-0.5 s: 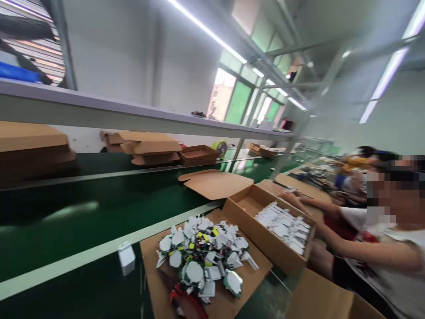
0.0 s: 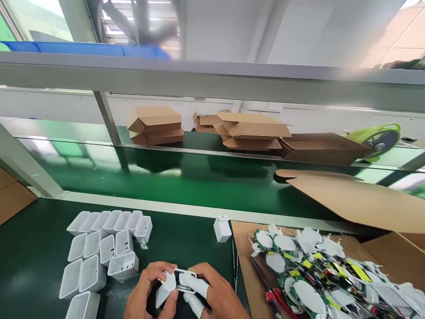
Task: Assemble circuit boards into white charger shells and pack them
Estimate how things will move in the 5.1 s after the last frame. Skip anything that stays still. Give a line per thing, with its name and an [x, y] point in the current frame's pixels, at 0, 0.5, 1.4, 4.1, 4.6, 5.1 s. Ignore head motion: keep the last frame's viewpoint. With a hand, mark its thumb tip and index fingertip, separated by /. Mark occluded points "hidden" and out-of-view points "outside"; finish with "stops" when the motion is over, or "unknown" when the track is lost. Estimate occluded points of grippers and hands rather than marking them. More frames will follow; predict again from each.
white charger shell: [184, 282] [184, 282] [190, 289] [209, 229] stops
white charger shell: [83, 307] [83, 307] [83, 307] hidden hidden [178, 284]
circuit board with plug cap: hidden hidden hidden hidden [309, 300] [232, 301]
left hand: [170, 285]/[166, 283] [168, 284]/[164, 286] [196, 316]/[177, 267] unknown
right hand: [194, 297]/[179, 283] [195, 296]/[181, 286] [198, 285]/[187, 279] outside/[316, 298] outside/[313, 292] [240, 285]/[222, 275]

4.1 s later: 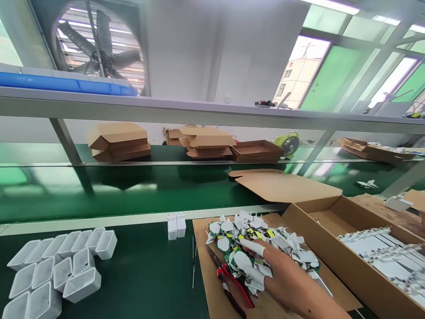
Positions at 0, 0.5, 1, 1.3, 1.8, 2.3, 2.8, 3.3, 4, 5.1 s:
white charger shell: hidden hidden [143, 275] [140, 266] [142, 263] [142, 263] [142, 263] [141, 261] [139, 259] [144, 265]
circuit board with plug cap: hidden [245, 259] [189, 274] [172, 267] [165, 255] [189, 233] [210, 215] [198, 222] [153, 254] [151, 258]
thin metal tweezers: [194, 261] [194, 261] [194, 261] [194, 261] [194, 261] [194, 261] [197, 248] [194, 240] stops
right hand: [258, 265]/[245, 253] [256, 268]/[247, 253] [193, 259]/[183, 258] [177, 276]/[176, 271] [178, 261]/[165, 243] unknown

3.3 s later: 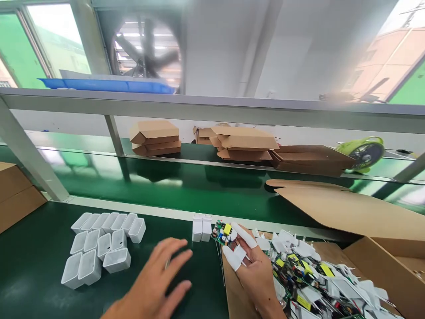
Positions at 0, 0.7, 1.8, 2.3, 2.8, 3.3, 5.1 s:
white charger shell: [161, 260] [160, 257] [164, 264] [163, 264] [167, 261] [170, 265] [173, 262]
circuit board with plug cap: [224, 234] [173, 257] [172, 260] [172, 261] [169, 269] [163, 263] [162, 271]
left hand: [182, 283]/[192, 254] [162, 268]/[157, 232] [163, 275]/[164, 240] [163, 276]/[163, 239] [165, 282]/[166, 239] [161, 269]/[165, 244] [167, 295]/[159, 240]
right hand: [223, 248]/[229, 226] [186, 271]/[177, 244] [186, 275]/[173, 241] [186, 277]/[174, 242] [179, 273]/[173, 246] [186, 280]/[174, 260] [175, 281]/[168, 267]

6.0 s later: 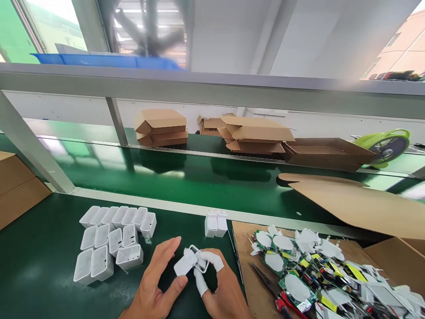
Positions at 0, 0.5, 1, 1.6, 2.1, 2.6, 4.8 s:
white charger shell: [198, 260] [192, 270] [192, 272] [200, 224] stops
white charger shell: [129, 256] [129, 256] [129, 256] [129, 256] [133, 262] [176, 261] [177, 269]
left hand: [180, 274]/[180, 244] [189, 273]/[189, 263] [200, 281]/[198, 261] [203, 234]/[193, 210] [135, 271]/[132, 270] [184, 277]/[186, 260] [178, 280]/[179, 251]
right hand: [196, 272]/[195, 258] [185, 288]/[192, 241] [189, 291]/[191, 249] [223, 248]/[229, 222] [223, 258]/[222, 238] [324, 258]/[313, 257] [340, 292]/[298, 278]

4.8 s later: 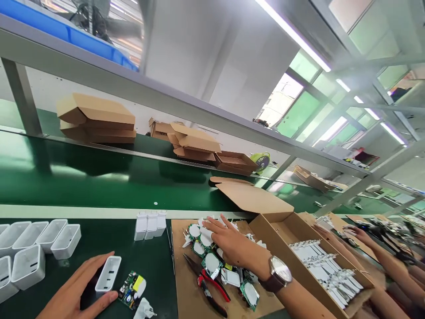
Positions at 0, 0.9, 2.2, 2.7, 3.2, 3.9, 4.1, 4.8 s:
white charger shell: [108, 275] [110, 264] [114, 265] [113, 266] [114, 267] [130, 262] [128, 264] [126, 259]
circuit board with plug cap: [133, 290] [136, 262] [129, 261] [129, 261] [130, 260] [119, 267] [113, 270] [110, 262]
left hand: [109, 285]/[113, 254] [107, 283]/[113, 237] [113, 276]/[118, 237] [112, 279]/[119, 239] [114, 279]/[118, 239] [114, 280]/[122, 242] [114, 276]/[115, 238] [112, 273]/[111, 239]
right hand: [232, 247]/[212, 246] [151, 270]/[137, 254] [144, 273]/[134, 246] [144, 271]/[134, 244] [143, 269]/[134, 244] [140, 271]/[130, 252] [140, 271]/[126, 257] [135, 270]/[119, 266]

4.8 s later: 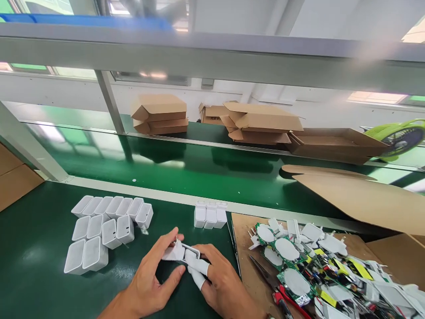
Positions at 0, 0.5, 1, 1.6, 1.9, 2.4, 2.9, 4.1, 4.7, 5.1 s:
white charger shell: [189, 255] [191, 257] [190, 265] [192, 258] [187, 263] [181, 263] [175, 262] [192, 219] stops
circuit board with plug cap: [175, 253] [178, 261] [179, 261] [180, 260] [178, 268] hidden hidden hidden hidden hidden
white charger shell: [144, 215] [144, 215] [144, 215] [144, 215] [144, 215] [144, 215] [144, 215] [144, 215] [177, 260] [176, 256]
circuit board with plug cap: hidden hidden hidden hidden hidden hidden hidden hidden [295, 264] [222, 291]
left hand: [178, 265]/[175, 232] [178, 260]/[178, 246] [189, 275]/[170, 235] [187, 268]/[188, 250] [186, 271]/[185, 263] [186, 250]/[175, 259] [186, 273]/[181, 248] [176, 226]/[175, 201] [177, 274]/[176, 279] [173, 268]/[181, 243]
right hand: [199, 270]/[183, 260] [197, 266]/[182, 254] [200, 256]/[184, 254] [195, 269]/[199, 238] [188, 282]/[187, 239] [186, 280]/[183, 247] [187, 288]/[185, 258] [225, 246]/[232, 222] [306, 275]/[284, 261] [223, 299]/[215, 251]

